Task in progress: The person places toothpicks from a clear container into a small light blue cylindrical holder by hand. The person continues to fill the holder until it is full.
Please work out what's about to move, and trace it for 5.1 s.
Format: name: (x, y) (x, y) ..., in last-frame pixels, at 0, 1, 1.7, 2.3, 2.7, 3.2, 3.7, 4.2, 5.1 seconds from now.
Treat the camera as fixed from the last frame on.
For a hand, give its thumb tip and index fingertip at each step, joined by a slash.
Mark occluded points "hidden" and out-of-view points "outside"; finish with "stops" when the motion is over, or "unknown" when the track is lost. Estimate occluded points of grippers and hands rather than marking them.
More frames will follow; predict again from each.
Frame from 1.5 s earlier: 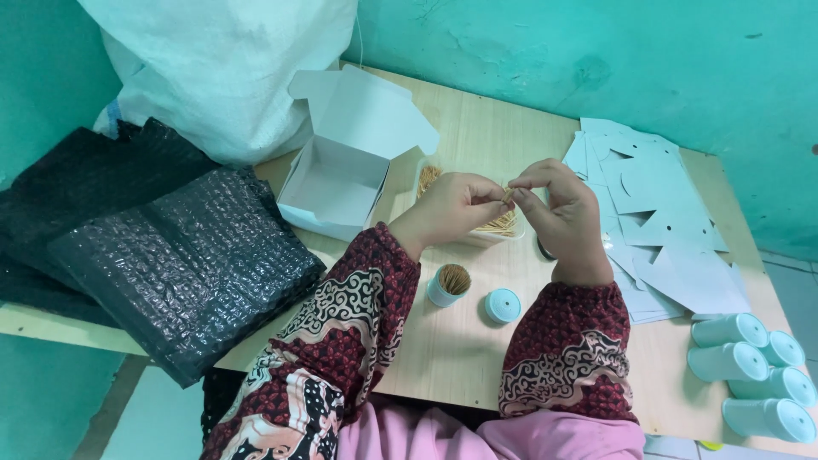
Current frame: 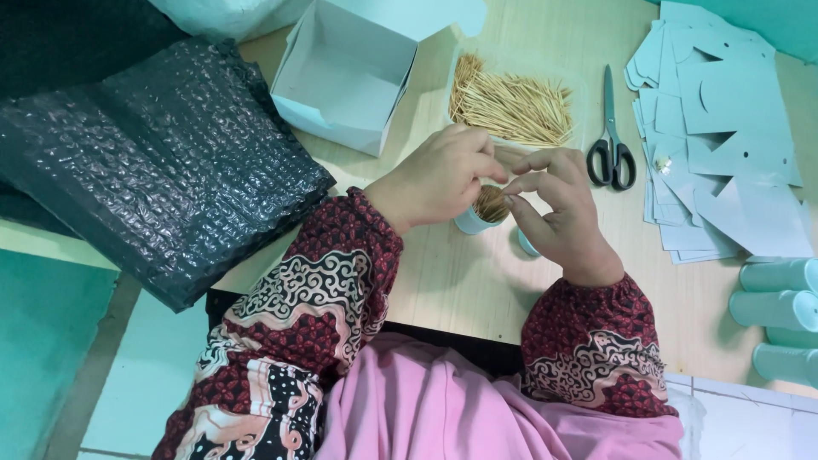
small bunch of wooden toothpicks: hidden hidden hidden hidden hidden hidden hidden (540, 83) (526, 72)
left hand: (475, 175)/(499, 184) (474, 166)/(489, 189) (476, 169)/(479, 190) (481, 111)/(506, 125) (505, 100)/(512, 117) (523, 119)/(515, 123) (505, 78)/(502, 85) (534, 82)/(535, 80) (521, 67)/(525, 72)
right hand: (503, 192)/(507, 190) (515, 186)/(500, 191) (530, 190)/(493, 198) (549, 147)/(537, 139) (536, 111)/(526, 105) (515, 116)/(521, 114) (527, 114)/(526, 117) (549, 94)/(545, 96) (522, 118)/(522, 112)

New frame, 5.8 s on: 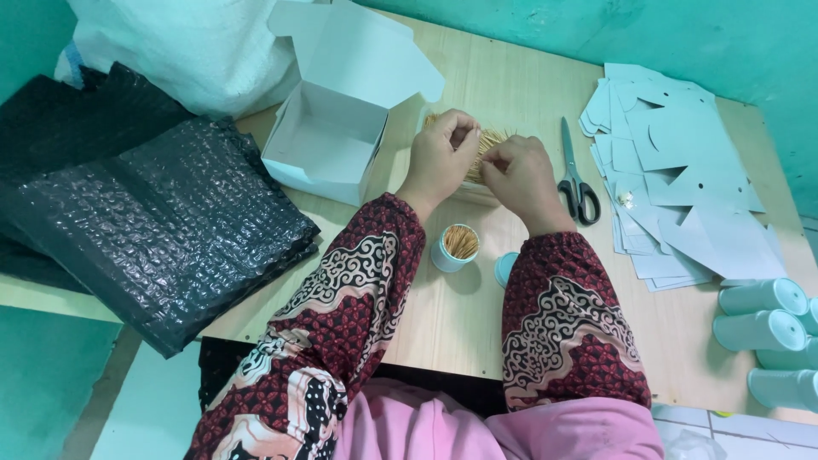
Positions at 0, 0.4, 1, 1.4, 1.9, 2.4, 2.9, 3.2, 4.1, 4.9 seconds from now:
small bunch of wooden toothpicks: (477, 133) (479, 132) (492, 137) (488, 138) (478, 154) (484, 157) (480, 158) (478, 158) (480, 157) (478, 145)
left hand: (476, 131)/(480, 132) (475, 127)/(480, 128) (490, 136)/(494, 137) (481, 130)/(485, 134) (484, 133)/(485, 136) (489, 145)/(490, 141) (490, 148)/(490, 139) (488, 145)/(491, 139) (490, 151)/(493, 139) (481, 139)/(484, 134)
right hand: (482, 165)/(481, 163) (501, 148)/(501, 145) (494, 145)/(493, 143) (496, 145)/(492, 137) (471, 189)/(493, 114) (469, 189)/(487, 120) (463, 186)/(488, 121) (459, 185)/(485, 122) (456, 180)/(488, 123) (472, 171)/(510, 116)

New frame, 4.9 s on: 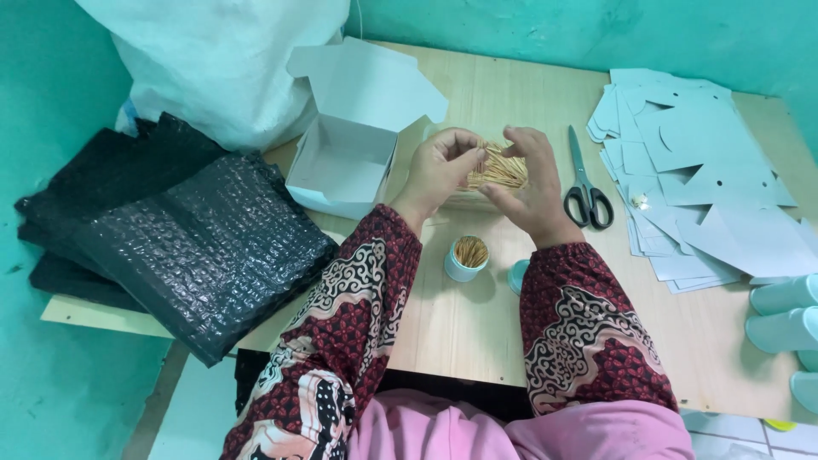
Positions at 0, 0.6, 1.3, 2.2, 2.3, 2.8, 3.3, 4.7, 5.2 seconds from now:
small bunch of wooden toothpicks: (482, 157) (486, 237) (486, 234) (477, 244) (476, 245) (471, 247) (475, 243) hidden hidden
left hand: (484, 152)/(487, 147) (483, 237)/(489, 230) (468, 236)/(493, 228) (453, 238)/(474, 243) (450, 235)/(474, 241) (448, 229)/(468, 241) (450, 223)/(472, 238) (460, 190)/(458, 189) (470, 175)/(471, 173)
right hand: (477, 182)/(508, 129) (495, 236)/(494, 220) (497, 226)/(498, 227) (481, 240)/(484, 236) (481, 241)/(484, 236) (477, 240)/(478, 238) (503, 227)/(482, 234) (490, 178)/(489, 171) (485, 186)/(485, 180)

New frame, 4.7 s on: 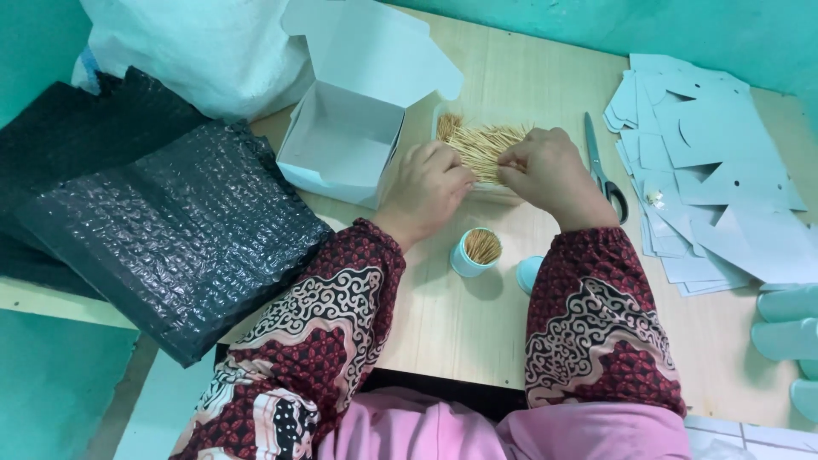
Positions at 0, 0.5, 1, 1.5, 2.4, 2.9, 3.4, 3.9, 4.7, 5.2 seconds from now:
small bunch of wooden toothpicks: hidden hidden hidden (509, 140) (503, 142) (500, 142) (504, 145) (501, 152) (527, 201) (500, 237)
left hand: (470, 184)/(468, 182) (479, 166)/(481, 163) (480, 161)/(491, 134) (506, 141)/(511, 131) (497, 129)/(501, 130) (500, 126)/(503, 131) (505, 145)/(507, 144) (503, 147)/(510, 147) (520, 204)/(529, 194) (507, 243)/(519, 237)
right hand: (501, 170)/(500, 162) (494, 179)/(494, 171) (505, 169)/(504, 167) (507, 144)/(506, 145) (505, 152)/(501, 152) (495, 155)/(505, 136) (474, 181)/(514, 103) (475, 178)/(510, 113) (539, 206)/(545, 170) (510, 235)/(518, 229)

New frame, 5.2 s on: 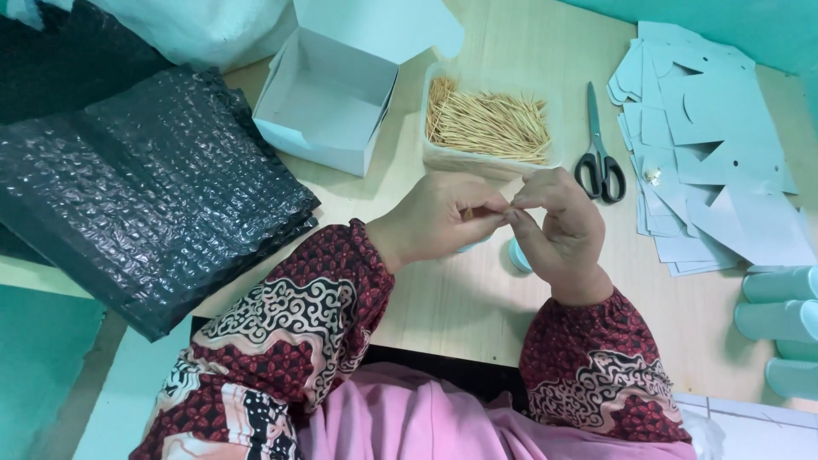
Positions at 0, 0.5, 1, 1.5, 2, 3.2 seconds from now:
small bunch of wooden toothpicks: (496, 211) (480, 211) (484, 210) (479, 216) (468, 217) (473, 221)
left hand: (503, 217)/(516, 212) (494, 212)/(505, 216) (464, 199)/(489, 209) (456, 193)/(485, 211) (452, 185)/(474, 209) (457, 191)/(471, 216)
right hand: (507, 209)/(516, 203) (500, 204)/(508, 200) (492, 202)/(499, 201) (485, 205)/(491, 204) (473, 211)/(480, 213) (517, 210)/(476, 217)

